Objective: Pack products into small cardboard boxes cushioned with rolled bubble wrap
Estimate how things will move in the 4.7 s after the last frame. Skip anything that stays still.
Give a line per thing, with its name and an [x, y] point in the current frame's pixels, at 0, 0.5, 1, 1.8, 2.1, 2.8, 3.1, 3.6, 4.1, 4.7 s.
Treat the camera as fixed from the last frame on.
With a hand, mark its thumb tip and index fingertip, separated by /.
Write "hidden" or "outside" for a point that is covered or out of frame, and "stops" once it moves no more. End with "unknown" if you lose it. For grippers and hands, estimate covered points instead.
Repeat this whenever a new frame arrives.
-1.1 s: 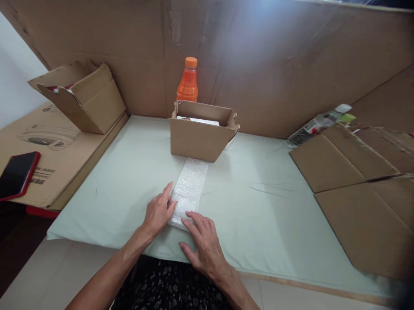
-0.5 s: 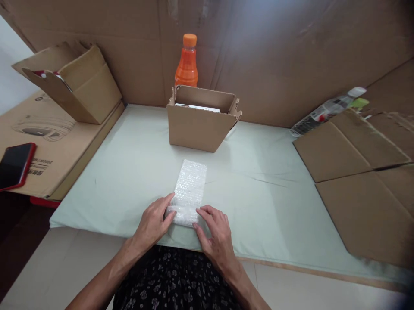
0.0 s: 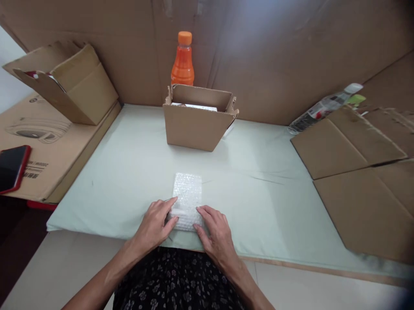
clear bubble wrap strip: [186, 203] [184, 210] [178, 207] [210, 183] [239, 100] [227, 111] [237, 118] [293, 161] [353, 167] [365, 163]
small open cardboard box with white product: [198, 119] [198, 119] [198, 119] [198, 119] [198, 119] [198, 119] [210, 126] [257, 160] [315, 155] [336, 152]
left hand: [175, 215]/[178, 198] [175, 217]/[166, 199] [175, 209]/[166, 187] [189, 191]/[191, 160] [186, 113]/[190, 83] [172, 126]/[159, 108] [190, 137]/[183, 129] [221, 167]/[216, 157] [281, 158]/[274, 141] [290, 177]/[295, 164]
right hand: [198, 224]/[195, 212] [190, 223]/[185, 215] [184, 219]/[181, 210] [224, 174]/[219, 172] [247, 92]/[245, 93] [244, 118]/[242, 115] [232, 141]/[232, 139] [279, 185]/[279, 183] [304, 191]/[317, 180] [303, 184]/[303, 178]

